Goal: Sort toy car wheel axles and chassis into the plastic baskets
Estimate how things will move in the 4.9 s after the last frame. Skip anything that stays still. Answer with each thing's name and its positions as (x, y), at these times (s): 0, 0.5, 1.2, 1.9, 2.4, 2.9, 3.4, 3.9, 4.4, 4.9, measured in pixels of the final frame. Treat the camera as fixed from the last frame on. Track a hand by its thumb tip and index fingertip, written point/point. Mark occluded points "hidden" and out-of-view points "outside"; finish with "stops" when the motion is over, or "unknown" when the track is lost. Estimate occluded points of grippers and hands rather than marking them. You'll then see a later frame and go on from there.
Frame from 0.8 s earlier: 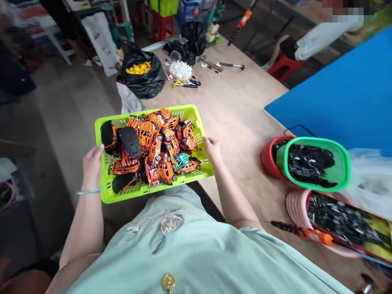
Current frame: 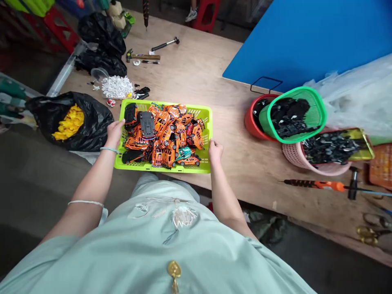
lime green basket of toy cars: (164, 136) (169, 121) stops
orange toy car: hidden hidden hidden (173, 110) (177, 116) (180, 115) (182, 114) (180, 115) (178, 123) (183, 127)
left hand: (127, 119)/(123, 125) (142, 95)/(138, 99) (169, 140)/(173, 127) (177, 104)/(189, 107) (180, 108)/(185, 113) (182, 109)/(180, 110) (174, 107)/(177, 107) (175, 105)/(176, 108) (174, 112)/(176, 112) (176, 120)/(179, 116)
right hand: (211, 140)/(209, 146) (211, 137)/(207, 142) (182, 118)/(184, 121) (190, 114)/(190, 112) (190, 100)/(191, 103) (178, 122)/(192, 108) (178, 125)/(190, 117) (174, 126)/(187, 114) (174, 133)/(185, 123) (178, 137)/(187, 127)

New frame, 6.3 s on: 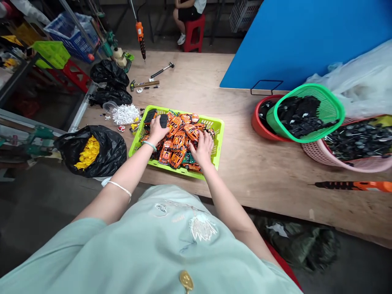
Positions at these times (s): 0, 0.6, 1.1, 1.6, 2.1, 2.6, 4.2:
orange toy car: (194, 134) (194, 131) (194, 131) (194, 131) (196, 132) (205, 130) (206, 134)
orange toy car with black chassis: (162, 123) (164, 146) (164, 144) (164, 145) (166, 145) (166, 129) (151, 117)
left hand: (169, 128)/(163, 118) (156, 143)/(171, 135) (158, 142)/(169, 139) (161, 142)/(170, 141) (167, 138)/(172, 141) (170, 129)/(166, 123) (147, 113)/(151, 115)
right hand: (191, 143)/(198, 132) (170, 146)/(176, 133) (169, 146)/(174, 136) (170, 151)/(173, 141) (196, 137)/(205, 131) (212, 145)/(213, 143) (206, 136)/(209, 131)

